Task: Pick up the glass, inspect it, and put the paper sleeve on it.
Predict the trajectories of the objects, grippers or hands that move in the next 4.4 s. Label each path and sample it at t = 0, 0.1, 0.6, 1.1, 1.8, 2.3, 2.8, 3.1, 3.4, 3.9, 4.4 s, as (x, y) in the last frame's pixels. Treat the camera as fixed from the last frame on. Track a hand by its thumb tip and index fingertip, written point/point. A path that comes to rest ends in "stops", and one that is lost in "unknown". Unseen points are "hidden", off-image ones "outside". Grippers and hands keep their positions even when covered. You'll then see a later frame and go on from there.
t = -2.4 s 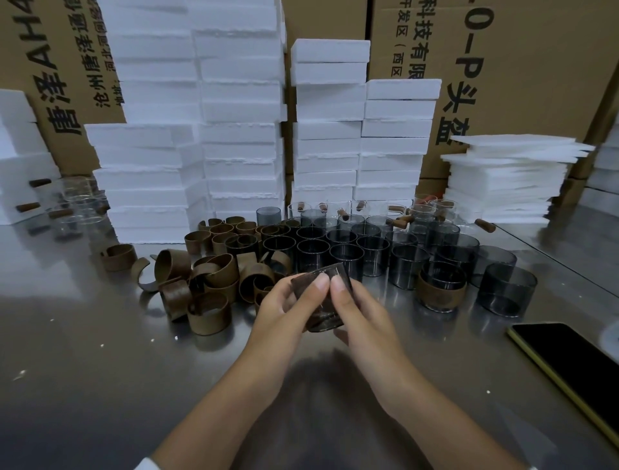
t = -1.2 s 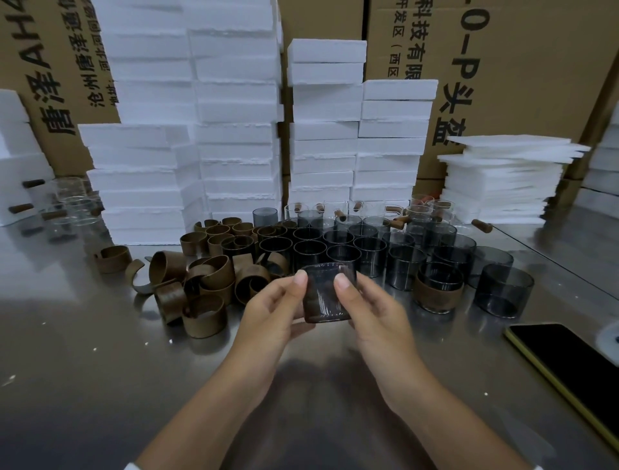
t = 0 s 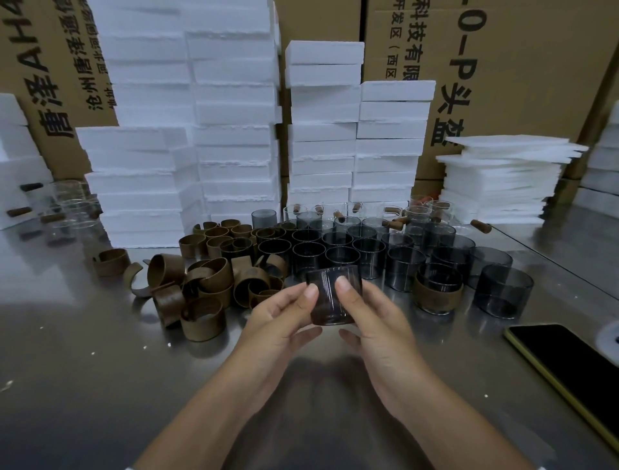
smoky gray glass cup: (333, 295) (331, 300) (331, 292) (332, 291) (325, 289) (321, 290) (337, 294) (322, 290) (356, 272) (351, 279) (337, 293)
brown paper sleeve: (263, 302) (263, 302) (263, 302) (263, 302) (263, 302) (263, 302) (263, 302) (263, 302) (263, 302) (277, 300) (309, 276)
left hand: (326, 290)/(326, 283) (329, 301)/(329, 288) (315, 291)/(337, 287) (318, 296)/(316, 281) (322, 291)/(327, 281) (319, 290)/(331, 281) (352, 323)/(336, 278) (316, 289)/(329, 296) (273, 265)/(277, 272) (284, 307)/(283, 297) (318, 284)/(313, 301)
right hand: (338, 283)/(323, 279) (332, 290)/(325, 277) (348, 280)/(332, 274) (346, 276)/(320, 283) (343, 287)/(334, 267) (339, 290)/(326, 271) (356, 267)/(326, 272) (318, 302)/(322, 273) (352, 276)/(343, 275) (349, 280)/(345, 278) (334, 285)/(344, 273)

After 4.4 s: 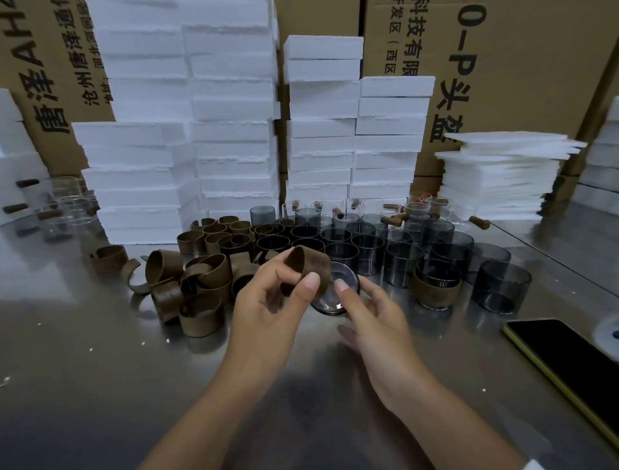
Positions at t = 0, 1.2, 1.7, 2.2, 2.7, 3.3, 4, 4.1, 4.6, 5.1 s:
smoky gray glass cup: (336, 289) (318, 305) (330, 300) (336, 294) (341, 291) (344, 291) (349, 295) (349, 295) (359, 288) (330, 286)
brown paper sleeve: (308, 270) (312, 283) (333, 283) (337, 283) (342, 286) (342, 290) (338, 294) (338, 294) (354, 280) (331, 286)
left hand: (317, 280)/(312, 296) (337, 282)/(318, 253) (325, 282)/(316, 248) (326, 291)/(318, 247) (324, 285)/(325, 258) (333, 302)/(342, 289) (339, 318)/(328, 278) (339, 320)/(328, 278) (343, 300)/(333, 267) (316, 289)/(315, 259)
right hand: (333, 281)/(343, 269) (349, 266)/(298, 278) (331, 293)/(328, 276) (340, 287)/(321, 262) (342, 276)/(334, 269) (364, 263)/(330, 280) (366, 264)/(327, 277) (366, 266)/(328, 278) (375, 263)/(358, 254) (334, 282)/(333, 260)

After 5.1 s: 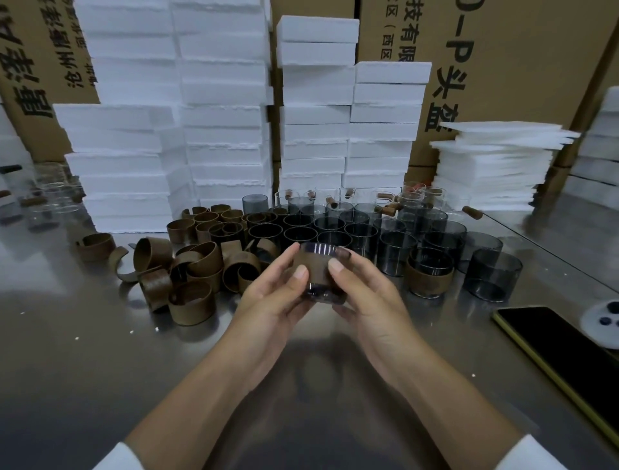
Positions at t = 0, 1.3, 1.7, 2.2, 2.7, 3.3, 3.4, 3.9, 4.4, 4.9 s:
smoky gray glass cup: (322, 272) (406, 273) stops
brown paper sleeve: (322, 272) (406, 282) stops
smoky gray glass cup: (334, 239) (334, 239) (321, 247) (313, 281) (329, 287) (349, 283) (337, 288) (342, 300) (359, 289) (339, 295)
left hand: (307, 276)/(308, 246) (302, 279)/(310, 266) (298, 275)/(309, 268) (295, 275)/(304, 269) (315, 279)/(326, 253) (312, 280)/(328, 253) (306, 275)/(325, 251) (318, 277)/(347, 261) (310, 281)/(335, 266) (318, 281)/(330, 255)
right hand: (326, 269)/(326, 247) (354, 289)/(347, 254) (328, 265)/(337, 243) (312, 295)/(353, 250) (309, 288)/(332, 266) (308, 288)/(335, 254) (299, 296)/(327, 258) (293, 315)/(312, 270) (314, 288)/(346, 262) (297, 304)/(323, 260)

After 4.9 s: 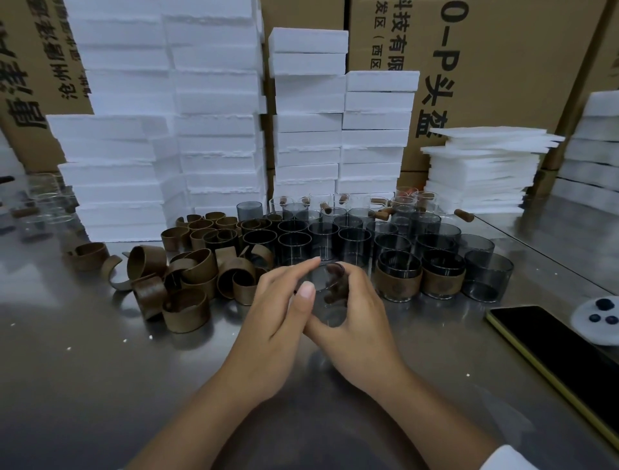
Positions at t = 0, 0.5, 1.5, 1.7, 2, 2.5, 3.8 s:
smoky gray glass cup: (326, 291) (333, 290) (309, 291) (289, 279) (316, 289) (318, 287) (313, 287)
left hand: (311, 284)/(323, 258) (328, 290)/(352, 266) (326, 303)/(312, 267) (306, 286)/(287, 252) (342, 304)/(319, 262) (341, 302)/(323, 262) (332, 302)/(315, 261)
right hand: (291, 308)/(317, 264) (295, 307)/(321, 269) (287, 317)/(311, 259) (310, 322)/(311, 272) (339, 273)/(318, 283) (335, 266)/(297, 278) (333, 274)/(303, 282)

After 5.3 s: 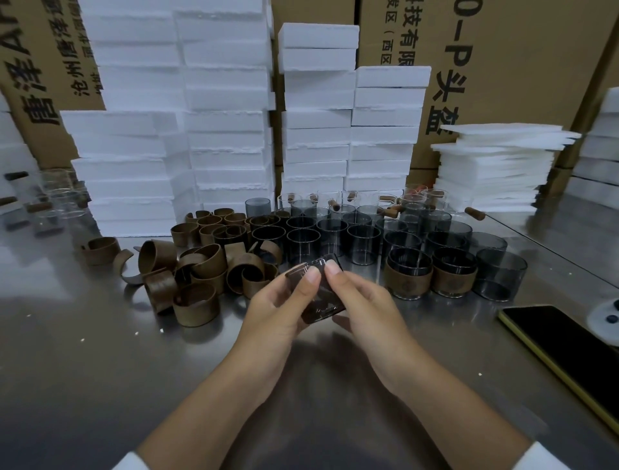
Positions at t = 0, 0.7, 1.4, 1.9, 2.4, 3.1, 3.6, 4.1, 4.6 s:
smoky gray glass cup: (316, 290) (327, 281) (328, 288) (329, 280) (329, 275) (328, 274) (329, 278) (325, 269) (325, 272)
left hand: (316, 273)/(327, 270) (302, 262)/(336, 260) (325, 284)/(330, 277) (311, 283)/(325, 272) (305, 275)/(316, 268) (321, 278)/(335, 269) (325, 287)/(322, 268) (307, 272)/(333, 273) (307, 268)/(316, 244)
right hand: (328, 265)/(301, 273) (347, 258)/(319, 264) (323, 271)/(323, 264) (348, 262)/(330, 251) (348, 255)/(319, 264) (352, 258)/(330, 252) (335, 270)/(333, 255) (349, 258)/(329, 253) (345, 256)/(323, 250)

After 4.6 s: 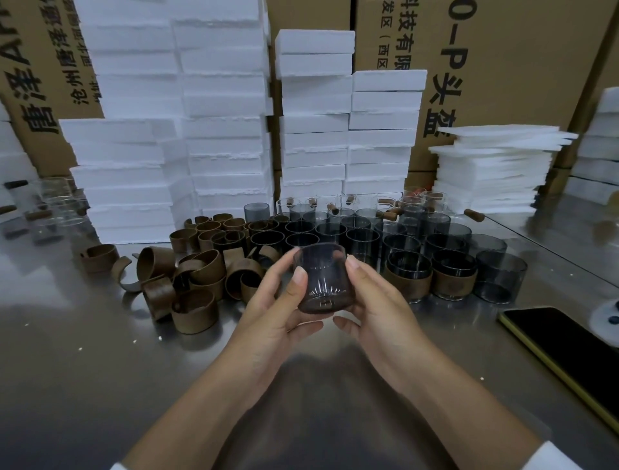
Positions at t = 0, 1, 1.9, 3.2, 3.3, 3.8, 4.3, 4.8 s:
smoky gray glass cup: (323, 277) (341, 262) (334, 268) (321, 282) (324, 283) (322, 285) (333, 291) (338, 281)
brown paper sleeve: (243, 278) (243, 278) (240, 286) (311, 269) (316, 274) (316, 281) (331, 284) (338, 272)
left hand: (305, 273)/(314, 249) (265, 288)/(262, 264) (247, 273)/(243, 260) (293, 245)/(316, 235) (299, 249)/(324, 239) (314, 253)/(331, 243) (337, 277)/(337, 241) (340, 277)/(334, 247)
right hand: (343, 261)/(322, 254) (345, 263)/(332, 280) (339, 266)/(327, 278) (335, 270)/(315, 266) (344, 268)/(332, 249) (323, 276)/(318, 250) (343, 270)/(326, 259) (347, 262)/(336, 256)

